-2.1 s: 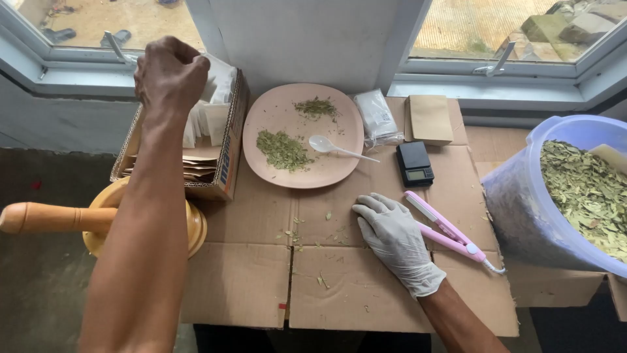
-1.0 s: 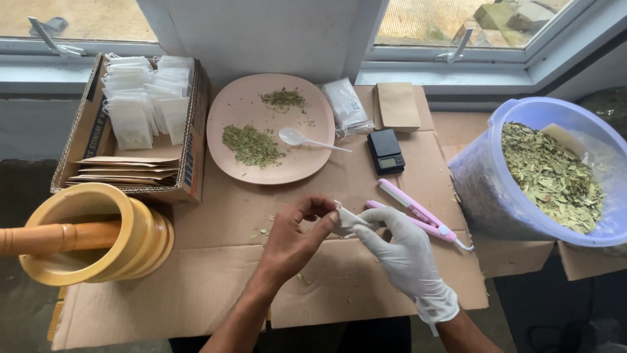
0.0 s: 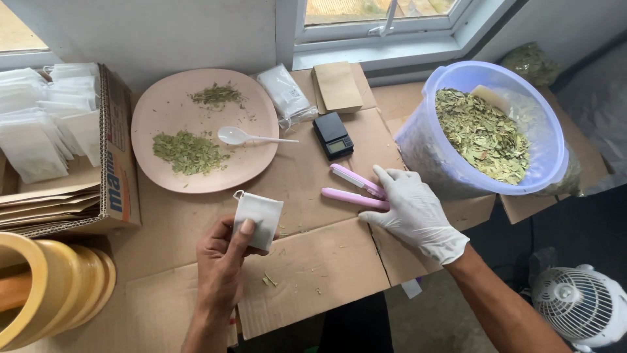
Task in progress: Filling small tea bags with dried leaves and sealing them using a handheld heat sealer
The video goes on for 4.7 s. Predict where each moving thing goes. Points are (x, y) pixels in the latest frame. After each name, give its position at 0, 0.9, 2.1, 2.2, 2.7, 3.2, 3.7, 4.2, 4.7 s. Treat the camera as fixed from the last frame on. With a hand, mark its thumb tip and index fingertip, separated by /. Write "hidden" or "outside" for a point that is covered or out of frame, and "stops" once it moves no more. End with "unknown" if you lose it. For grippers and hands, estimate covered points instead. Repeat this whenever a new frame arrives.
white tea bag: (258, 220) (275, 223) (283, 234) (282, 234) (286, 231) stops
pink handheld heat sealer: (364, 192) (328, 218) (315, 224) (315, 225) (312, 220) (312, 218) stops
left hand: (248, 225)/(253, 218) (271, 231)/(279, 224) (277, 235)/(284, 229) (277, 236)/(284, 230) (276, 229)/(286, 223) (272, 227)/(286, 224) (284, 231)/(288, 223) stops
right hand: (361, 220)/(375, 178) (324, 238)/(308, 222) (314, 233)/(311, 236) (314, 231)/(312, 238) (314, 221)/(313, 231) (316, 220)/(315, 229) (311, 220)/(312, 228) stops

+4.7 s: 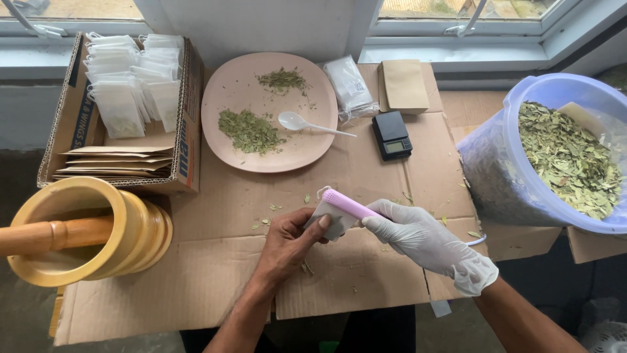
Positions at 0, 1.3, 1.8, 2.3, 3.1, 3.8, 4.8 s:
white tea bag: (332, 219) (329, 220) (330, 220) (331, 222) (324, 216) (324, 215) (320, 213)
pink handheld heat sealer: (361, 211) (356, 214) (356, 215) (367, 216) (471, 198) (462, 195) (455, 199)
left hand: (330, 220)/(334, 216) (331, 221)/(333, 217) (332, 221)/(335, 218) (329, 222)/(339, 222) (320, 220)/(329, 223) (320, 219)/(330, 222) (313, 217)/(325, 216)
right hand: (359, 215)/(357, 224) (357, 216)/(355, 225) (358, 217)/(356, 224) (367, 222)/(353, 224) (438, 210)/(460, 188) (429, 210)/(469, 172) (418, 117)/(409, 91)

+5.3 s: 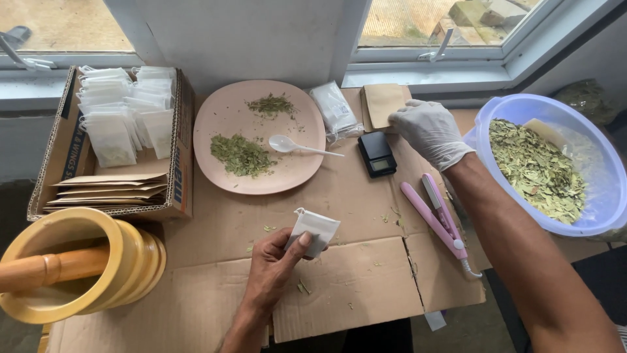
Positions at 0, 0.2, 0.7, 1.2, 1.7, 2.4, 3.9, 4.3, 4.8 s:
white tea bag: (312, 232) (314, 232) (328, 245) (329, 238) (323, 236) (369, 181) (343, 208) stops
brown paper pouch: (386, 105) (388, 104) (390, 96) (322, 240) (319, 243) (315, 234) (328, 217) (331, 213) (341, 221)
left hand: (307, 237)/(319, 236) (308, 238)/(318, 239) (321, 254)/(329, 251) (322, 244)/(331, 235) (319, 239)/(327, 234) (308, 238)/(309, 221) (327, 216)/(338, 195) (336, 227)/(348, 205) (331, 218)/(343, 215)
right hand: (401, 124)/(406, 130) (416, 122)/(412, 126) (418, 84)/(407, 92) (333, 212)/(329, 218) (328, 227)/(335, 217) (384, 178)/(388, 188) (340, 219)/(342, 215) (341, 219)/(347, 216) (349, 218)/(356, 226)

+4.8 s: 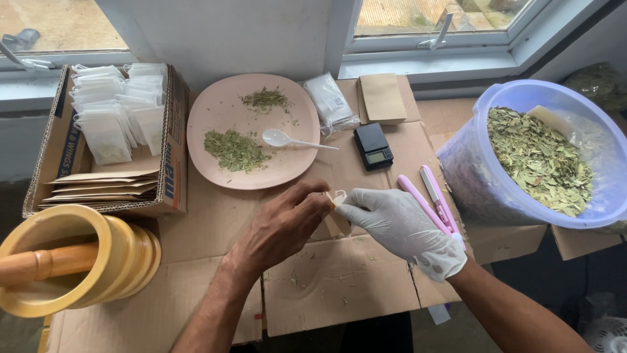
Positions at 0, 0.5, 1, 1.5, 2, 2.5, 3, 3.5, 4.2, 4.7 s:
white tea bag: (340, 203) (348, 189) (355, 184) (356, 180) (356, 199) (359, 197) (365, 195) (354, 185) (341, 183) (334, 185)
brown paper pouch: (329, 214) (331, 213) (341, 208) (346, 207) (342, 214) (341, 210) (340, 217) (341, 217) (330, 208) (325, 203)
left hand: (322, 211)/(333, 208) (341, 231)/(338, 208) (334, 222)/(340, 209) (348, 217)/(340, 203) (355, 237)/(346, 198) (335, 226)/(340, 204) (341, 235)/(341, 204) (346, 234)/(341, 199) (348, 214)/(331, 184) (337, 213)/(320, 178)
right hand: (341, 211)/(350, 218) (347, 202)/(350, 205) (351, 193)/(361, 195) (353, 191)/(364, 189) (343, 199)/(355, 205) (347, 201)/(355, 203) (373, 190)/(371, 183) (359, 193)/(359, 174) (338, 196)/(339, 180) (337, 205)/(339, 187)

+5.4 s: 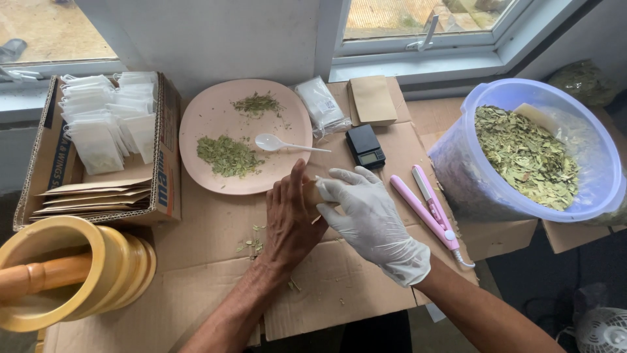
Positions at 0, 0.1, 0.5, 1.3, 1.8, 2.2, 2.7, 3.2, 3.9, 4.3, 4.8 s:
brown paper pouch: (312, 198) (310, 198) (313, 201) (323, 214) (324, 221) (323, 226) (326, 224) (328, 220) (329, 225) (325, 223) (327, 220)
left hand: (327, 207)/(299, 162) (325, 206)/(301, 163) (325, 209)/(309, 170) (326, 245)/(331, 194) (313, 211)/(349, 233) (315, 210)/(346, 222) (322, 237)/(348, 213) (324, 237)/(344, 199) (323, 241)/(350, 226) (320, 238)/(352, 232) (316, 237)/(352, 232)
right hand: (318, 208)/(321, 194) (317, 215)/(316, 203) (308, 215)/(309, 207) (329, 223)/(335, 216) (329, 226)/(334, 220) (328, 233)/(333, 225) (331, 241)/(343, 231) (332, 241)/(331, 239) (339, 228)/(345, 225) (342, 218)/(333, 204) (371, 179)/(353, 141)

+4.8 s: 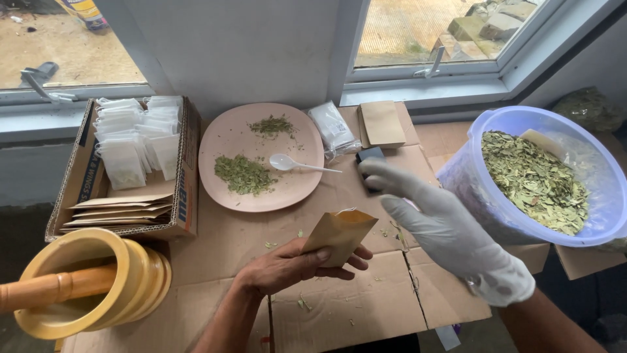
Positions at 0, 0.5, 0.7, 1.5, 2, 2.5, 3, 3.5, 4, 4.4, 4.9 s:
brown paper pouch: (339, 237) (332, 238) (327, 236) (321, 238) (321, 241) (325, 237) (317, 232) (309, 231) stops
left hand: (329, 253)/(363, 250) (324, 253)/(360, 250) (319, 245)/(357, 249) (308, 243)/(354, 243) (301, 249)/(356, 235) (311, 235)/(332, 207) (313, 222)/(316, 218) (299, 218)/(303, 221) (289, 213)/(313, 209) (302, 217)/(315, 216) (301, 213)/(310, 213)
right hand: (382, 199)/(364, 163) (358, 205)/(354, 201) (361, 209)/(344, 207) (348, 227)/(334, 215) (343, 227)/(338, 218) (341, 216)/(344, 217) (334, 217)/(337, 218) (327, 217)/(329, 214) (328, 222)/(339, 225) (334, 221)/(351, 227) (333, 215)/(342, 225)

